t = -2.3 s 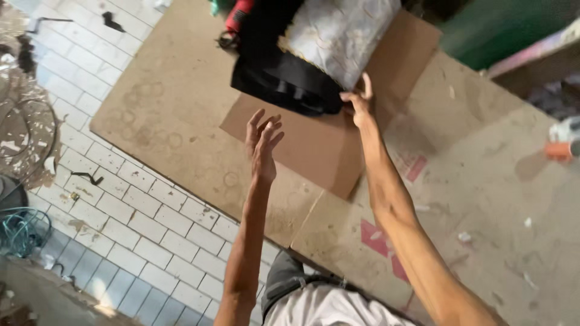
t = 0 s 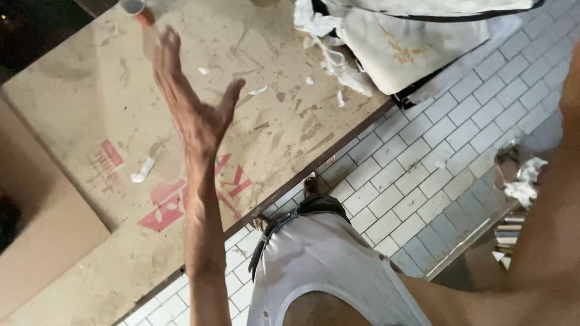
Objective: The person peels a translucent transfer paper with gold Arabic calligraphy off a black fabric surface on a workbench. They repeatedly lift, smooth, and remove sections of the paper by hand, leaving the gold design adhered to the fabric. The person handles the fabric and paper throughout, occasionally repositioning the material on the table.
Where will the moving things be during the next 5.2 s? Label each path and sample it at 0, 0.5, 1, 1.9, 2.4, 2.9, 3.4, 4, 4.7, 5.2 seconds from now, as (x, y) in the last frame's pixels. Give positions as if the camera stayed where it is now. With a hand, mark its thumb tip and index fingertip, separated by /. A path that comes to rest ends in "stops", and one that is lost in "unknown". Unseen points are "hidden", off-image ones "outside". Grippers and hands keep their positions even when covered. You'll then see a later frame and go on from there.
stack of black fabric with gold calligraphy and paper backing: hidden (215, 168) (142, 177) (178, 183) (134, 212) (197, 180) (202, 194) (216, 210) (212, 206) (214, 212)
left hand: (241, 91)/(180, 52) (100, 207)/(89, 201) (63, 212)/(45, 210) (190, 219)/(193, 214) (121, 243)/(103, 226) (187, 199)/(162, 191) (197, 241)/(189, 234) (214, 241)/(199, 230) (216, 223)/(201, 209) (206, 222)/(191, 219)

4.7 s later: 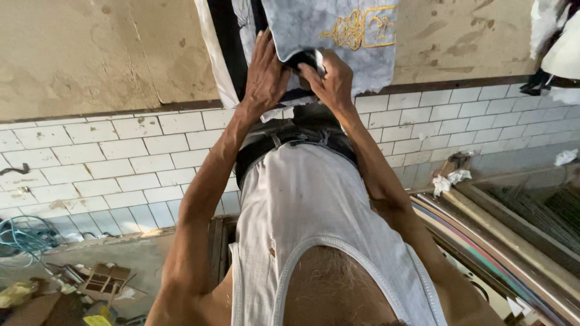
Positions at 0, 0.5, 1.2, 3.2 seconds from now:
left hand: (291, 63)/(284, 33) (285, 55)/(261, 35) (288, 75)/(265, 39) (286, 26)/outside
right hand: (303, 66)/(311, 53) (307, 89)/(303, 72) (317, 63)/(312, 70) unknown

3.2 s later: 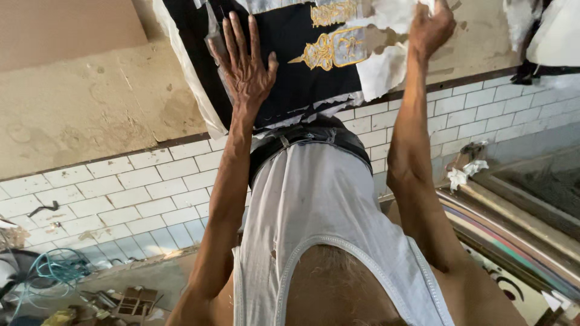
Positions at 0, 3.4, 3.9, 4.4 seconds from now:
torn white transfer paper strip: hidden outside (247, 22) (353, 101)

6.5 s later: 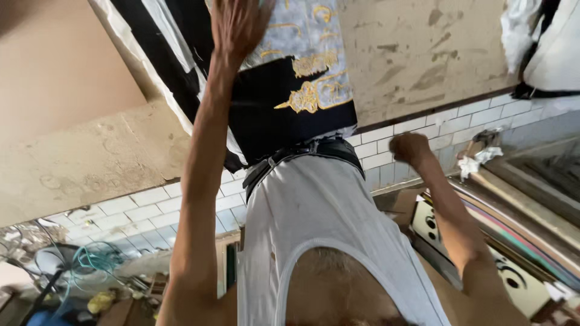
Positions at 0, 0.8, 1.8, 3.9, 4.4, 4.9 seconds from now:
stack of black fabric with gold calligraphy and paper backing: hidden (272, 106) (268, 101) hidden hidden (296, 73)
bunch of torn white transfer paper: hidden hidden hidden (271, 46) (262, 66) (310, 94)
right hand: (390, 150)/(391, 146) (275, 146)/(262, 123) (313, 85)/(320, 82) (289, 29)/(290, 26) (274, 65)/(267, 60) (316, 72)/(313, 68)

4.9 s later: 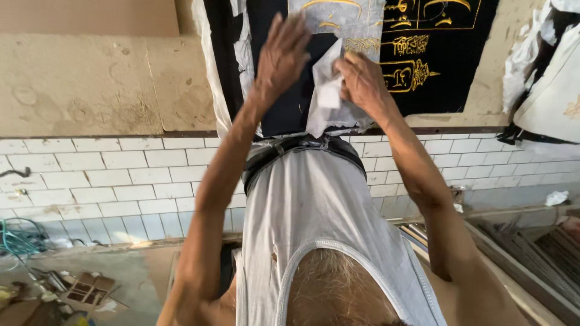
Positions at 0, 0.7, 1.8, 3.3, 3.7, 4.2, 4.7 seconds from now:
stack of black fabric with gold calligraphy and paper backing: (331, 54) hidden (312, 67) (329, 77) (333, 63) (335, 55) (328, 58)
bunch of torn white transfer paper: (328, 91) (336, 141) (405, 103) hidden hidden hidden hidden
right hand: (338, 71)/(337, 66) (359, 149)/(363, 148) (423, 92)/(441, 88) (281, 94)/(283, 86) (401, 74)/(404, 70) (297, 92)/(290, 90) (411, 66)/(414, 56)

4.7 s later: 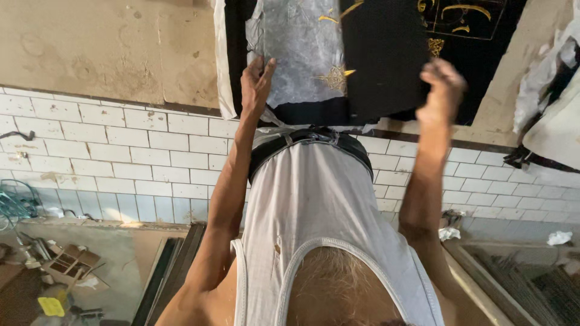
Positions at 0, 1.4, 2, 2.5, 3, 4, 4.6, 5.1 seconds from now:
stack of black fabric with gold calligraphy and paper backing: (340, 54) (341, 75) (343, 57) (340, 55) (341, 62) (350, 50) (350, 31) (355, 29)
crumpled white transfer paper wad: hidden (292, 80) (296, 49) (354, 41) (419, 32) (497, 91) (293, 14) outside
left hand: (275, 57)/(267, 70) (292, 114)/(267, 73) (293, 102)/(276, 65) (309, 94)/(287, 48) (312, 101)/(296, 47) (314, 70)/(283, 18) outside (296, 11)/outside
right hand: (424, 73)/(428, 63) (298, 93)/(294, 85) (312, 65)/(313, 41) unknown

